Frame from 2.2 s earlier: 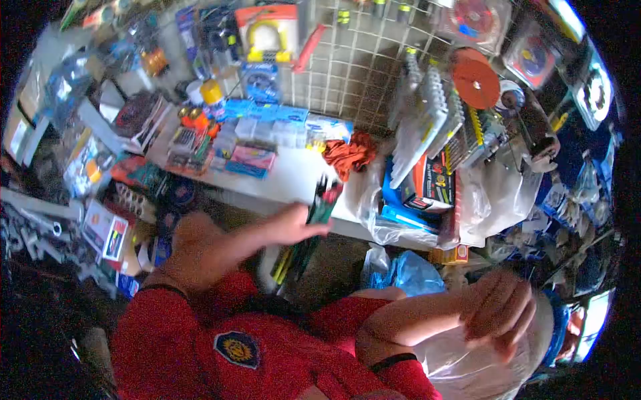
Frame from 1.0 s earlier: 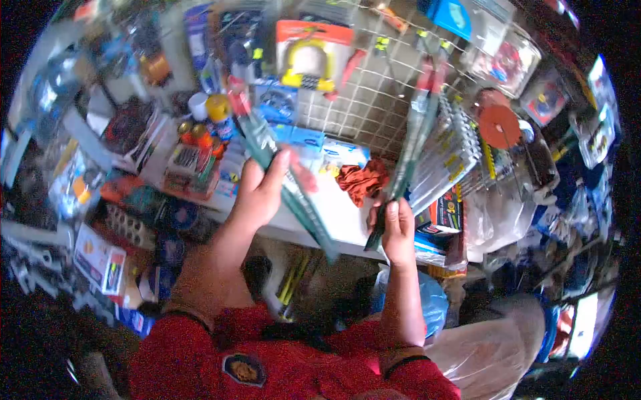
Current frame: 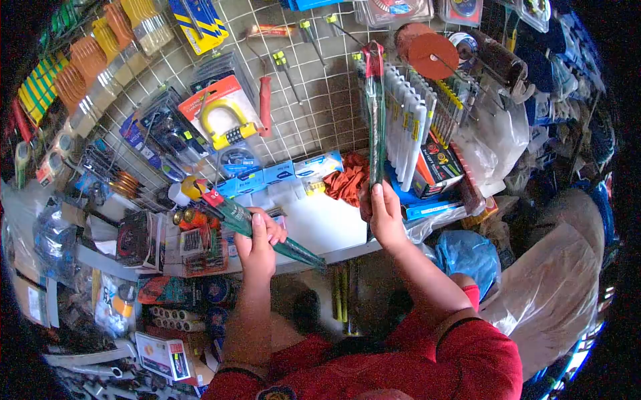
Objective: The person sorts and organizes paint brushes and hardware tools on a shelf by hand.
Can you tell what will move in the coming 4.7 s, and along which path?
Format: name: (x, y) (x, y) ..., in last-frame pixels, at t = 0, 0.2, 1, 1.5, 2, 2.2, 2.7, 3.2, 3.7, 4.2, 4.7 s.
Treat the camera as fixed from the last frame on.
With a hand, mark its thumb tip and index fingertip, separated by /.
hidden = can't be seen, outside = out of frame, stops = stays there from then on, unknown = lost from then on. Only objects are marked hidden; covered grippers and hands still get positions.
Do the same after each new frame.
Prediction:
drill bit in green sleeve: (377, 135) (379, 137) (344, 111) (343, 102) (343, 102) (343, 102) (343, 102) (343, 102) hidden hidden hidden
drill bit in green sleeve: (260, 228) (261, 228) (252, 222) (252, 230) (264, 234) (272, 234) (358, 160) (383, 156) (345, 118) (318, 122) (318, 122)
drill bit in green sleeve: (257, 233) (257, 233) (267, 221) (268, 225) (276, 230) (277, 232) (266, 232) (272, 234) (274, 231) (279, 234) (262, 253)
left hand: (256, 214)/(265, 224) (258, 215)/(266, 224) (275, 204)/(283, 210) (265, 203)/(282, 210) (268, 209)/(291, 197) (268, 211)/(291, 199) (241, 214)/(269, 208) (247, 215)/(270, 210) (254, 209)/(280, 209) (258, 211)/(283, 212) (202, 225)/(231, 221)
right hand: (375, 184)/(366, 196) (375, 184)/(366, 194) (353, 123)/(345, 135) (330, 261)/(329, 242) (337, 257)/(339, 257) (342, 250)/(344, 254) (380, 221)/(376, 227) (393, 208)/(387, 216) (369, 155)/(370, 151) (331, 277)/(324, 265) (332, 296)/(324, 298)

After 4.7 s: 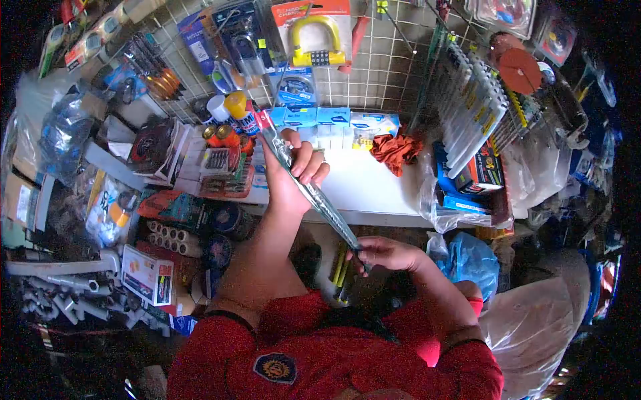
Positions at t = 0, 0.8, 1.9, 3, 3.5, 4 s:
drill bit in green sleeve: (311, 188) (319, 170) (352, 151) (346, 169) (353, 175) (351, 178)
left hand: (257, 137)/(295, 141) (302, 139)/(311, 124) (358, 165)/(359, 161) (342, 157)/(343, 148) (358, 171)/(353, 146) (354, 170)/(350, 140)
right hand: (360, 256)/(349, 256) (359, 235)/(350, 237) (374, 233)/(368, 221) (373, 237)/(372, 238) (372, 243)/(374, 240) (367, 246)/(364, 240)

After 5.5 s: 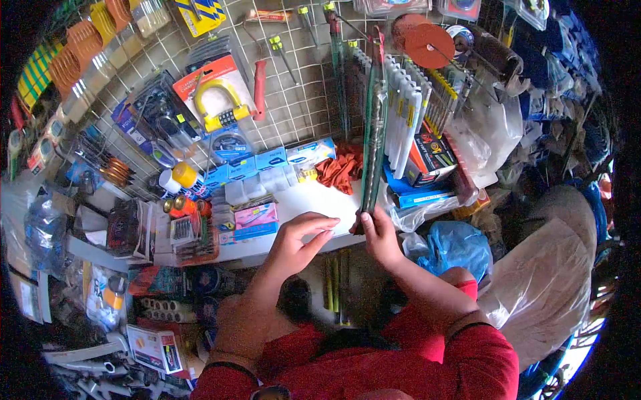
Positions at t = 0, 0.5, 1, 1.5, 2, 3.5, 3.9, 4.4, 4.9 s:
drill bit in green sleeve: (374, 130) (358, 117) (351, 108) hidden hidden hidden (341, 75) stops
drill bit in clear yellow-capped tube: (346, 287) (346, 287) (346, 287) (346, 287) (346, 287) (353, 238) (279, 196) (341, 122) (360, 121)
drill bit in clear yellow-capped tube: (337, 287) (337, 287) (337, 287) (337, 287) (337, 287) (347, 253) (264, 210) (260, 221) (270, 235)
pair of yellow drill bit tubes: (330, 282) (330, 282) (330, 282) (330, 282) (330, 282) (336, 259) (265, 227) (258, 231) (264, 242)
left hand: (330, 233)/(336, 220) (334, 238)/(341, 226) (338, 253)/(340, 243) (327, 294)/(322, 285) (351, 284)/(339, 280) (356, 270)/(350, 257) (301, 217)/(286, 213) (272, 218)/(277, 221) (277, 231)/(284, 239)
right hand: (363, 215)/(359, 217) (368, 193)/(368, 178) (364, 173)/(363, 156) (398, 175)/(397, 168) (419, 169)/(416, 163) (407, 194)/(406, 206) (329, 259)/(330, 243) (358, 205)/(355, 201) (362, 198)/(357, 197)

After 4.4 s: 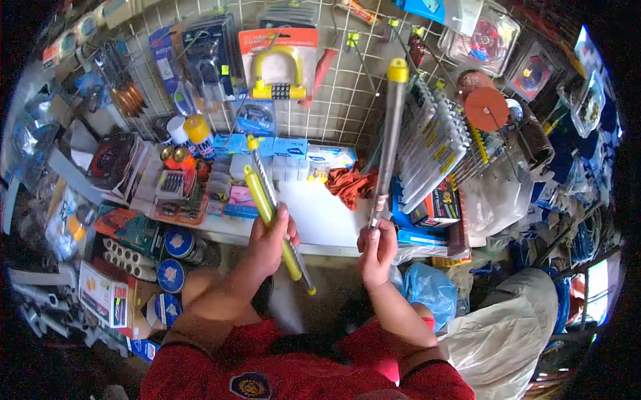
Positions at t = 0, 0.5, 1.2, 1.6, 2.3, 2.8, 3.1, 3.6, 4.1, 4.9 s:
drill bit in clear yellow-capped tube: (389, 145) (405, 151) (395, 143) (400, 152) (412, 156) (399, 128) (382, 102) (373, 82) (373, 87) (373, 87)
drill bit in clear yellow-capped tube: (278, 213) (281, 231) (280, 233) (274, 236) (271, 249) (276, 246) (282, 245) (287, 248) (288, 247) (268, 206)
pair of yellow drill bit tubes: (271, 222) (271, 235) (270, 240) (266, 244) (263, 259) (265, 242) (278, 249) (285, 251) (284, 251) (262, 220)
left hand: (286, 211)/(288, 217) (284, 226)/(287, 236) (284, 230)/(287, 240) (280, 233)/(282, 246) (285, 235)/(287, 241) (287, 239)/(289, 246) (291, 239)/(290, 251) (295, 240)/(295, 251) (296, 239)/(296, 249) (272, 202)/(279, 203)
right hand: (373, 229)/(371, 224) (377, 223)/(372, 220) (374, 219)/(367, 215) (375, 224)/(367, 216) (388, 238)/(393, 221) (377, 200)/(374, 191) (375, 165)/(370, 152) (370, 147)/(365, 139) (365, 155)/(373, 146) (300, 271)/(296, 262)

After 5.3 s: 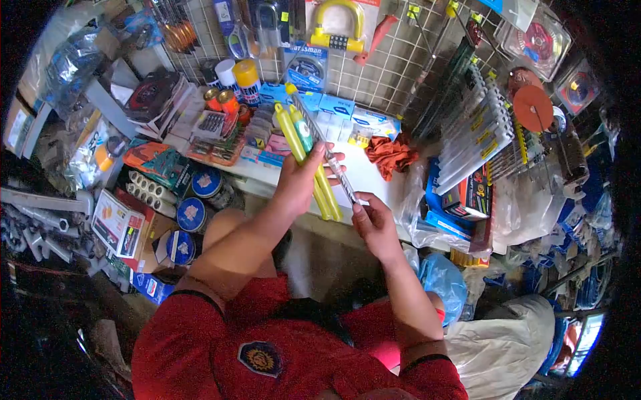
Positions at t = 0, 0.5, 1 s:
drill bit in clear yellow-capped tube: (322, 145) (393, 120) (449, 124)
pair of yellow drill bit tubes: (309, 162) (314, 169) (317, 175)
left hand: (319, 144)/(329, 148) (327, 153)/(329, 162) (330, 158)/(334, 165)
right hand: (354, 209)/(351, 201) (392, 196)/(383, 198) (418, 191)/(408, 193)

